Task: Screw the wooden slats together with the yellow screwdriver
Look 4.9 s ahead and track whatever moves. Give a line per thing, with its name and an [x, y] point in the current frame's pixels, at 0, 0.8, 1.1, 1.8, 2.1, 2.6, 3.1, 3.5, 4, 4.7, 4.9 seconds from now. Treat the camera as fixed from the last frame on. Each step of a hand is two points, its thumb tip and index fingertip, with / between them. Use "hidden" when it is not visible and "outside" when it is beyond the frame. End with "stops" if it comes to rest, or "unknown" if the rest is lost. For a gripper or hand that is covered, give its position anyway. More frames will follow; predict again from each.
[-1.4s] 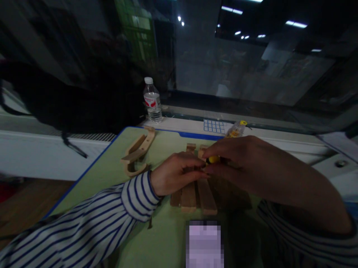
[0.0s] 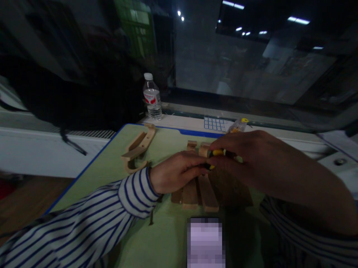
left hand: [208, 171]/[216, 172] [212, 172]/[212, 166] [211, 172]/[213, 168] [210, 172]/[216, 169] [211, 172]/[211, 168] [209, 171]/[213, 171] [208, 170]/[209, 175] [207, 172]/[208, 174] [208, 168]/[208, 176] [210, 170]/[210, 176] [209, 170]/[210, 172]
right hand: [211, 161]/[209, 160] [223, 163]/[203, 159] [220, 162]/[200, 160] [212, 161]/[212, 161] [209, 162]/[202, 158] [216, 162]/[203, 162] [209, 164]/[206, 161] [202, 166]/[201, 161] [202, 159]/[202, 154] [214, 162]/[205, 143] [221, 161]/[202, 148]

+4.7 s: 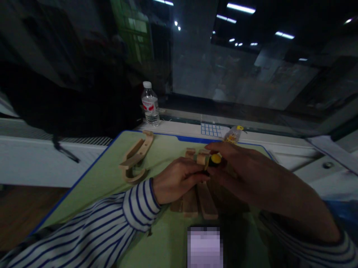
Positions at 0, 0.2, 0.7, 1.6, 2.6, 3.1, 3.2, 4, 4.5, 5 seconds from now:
yellow and black screwdriver: [214, 160] [210, 165] [210, 166] [211, 165] [209, 167] [209, 166] [209, 166] [210, 164] [207, 170] [209, 166]
left hand: [209, 177]/[209, 183] [208, 177]/[209, 179] [208, 178]/[209, 176] [207, 179]/[211, 181] [210, 179]/[208, 174] [210, 179]/[210, 177] [210, 179]/[211, 177] [209, 180]/[212, 180] [210, 181]/[208, 175] [210, 179]/[211, 179]
right hand: [213, 170]/[204, 151] [220, 170]/[201, 157] [216, 173]/[200, 169] [212, 172]/[202, 165] [217, 173]/[198, 161] [215, 171]/[200, 166] [214, 170]/[201, 165] [209, 171]/[201, 163] [217, 175]/[197, 162] [216, 173]/[204, 166]

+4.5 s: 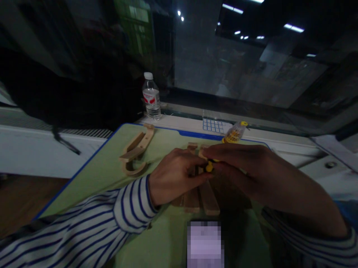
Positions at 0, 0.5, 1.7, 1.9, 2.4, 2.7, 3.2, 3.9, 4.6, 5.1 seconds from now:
left hand: [212, 176]/[209, 170] [212, 175]/[213, 174] [211, 175]/[208, 175] [211, 175]/[208, 177] [208, 174]/[215, 175] [210, 175]/[213, 171] [211, 174]/[210, 174] [210, 174]/[214, 176] [212, 173]/[210, 172] [213, 173]/[212, 168]
right hand: [220, 170]/[200, 156] [218, 168]/[206, 160] [222, 169]/[201, 158] [221, 167]/[201, 157] [217, 163]/[206, 160] [216, 164]/[202, 158] [217, 170]/[198, 157] [218, 166]/[206, 161] [216, 171]/[199, 151] [222, 168]/[206, 167]

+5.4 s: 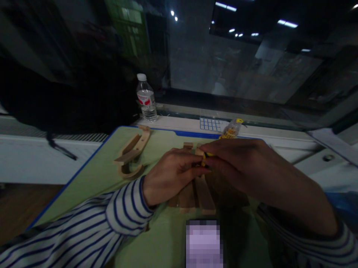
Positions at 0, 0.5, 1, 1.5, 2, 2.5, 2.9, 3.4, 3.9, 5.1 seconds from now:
left hand: [207, 170]/[210, 168] [205, 168]/[211, 173] [208, 173]/[208, 171] [208, 172]/[209, 174] [205, 172]/[211, 172] [204, 172]/[212, 172] [208, 174]/[207, 175] [207, 173]/[213, 173] [204, 174]/[213, 175] [208, 173]/[208, 174]
right hand: [213, 162]/[204, 162] [211, 164]/[202, 161] [207, 164]/[198, 154] [215, 165]/[198, 161] [212, 163]/[203, 162] [209, 162]/[201, 158] [209, 168]/[199, 155] [215, 166]/[201, 160] [212, 164]/[201, 157] [216, 167]/[197, 162]

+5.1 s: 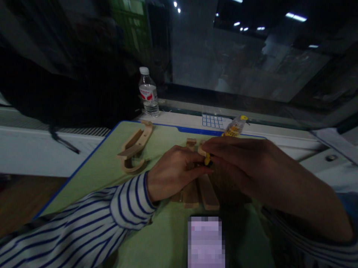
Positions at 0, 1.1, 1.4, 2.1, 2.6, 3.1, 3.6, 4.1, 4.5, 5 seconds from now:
right hand: [220, 164]/[202, 158] [216, 162]/[204, 150] [214, 163]/[202, 149] [219, 162]/[207, 155] [210, 163]/[207, 153] [211, 162]/[203, 152] [219, 163]/[202, 157] [216, 162]/[203, 153] [212, 164]/[201, 151] [212, 164]/[205, 155]

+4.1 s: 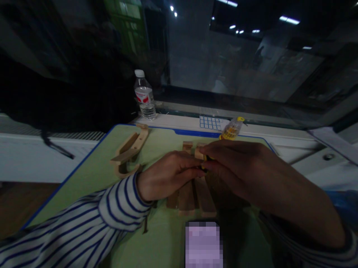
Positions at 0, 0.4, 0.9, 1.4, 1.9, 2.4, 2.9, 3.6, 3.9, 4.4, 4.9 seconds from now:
right hand: [212, 166]/[199, 157] [208, 169]/[197, 155] [208, 168]/[201, 159] [207, 173]/[196, 150] [214, 173]/[195, 164] [215, 172]/[195, 162] [214, 173]/[196, 160] [208, 174]/[197, 163] [211, 171]/[194, 155] [210, 172]/[199, 170] [207, 170]/[197, 168]

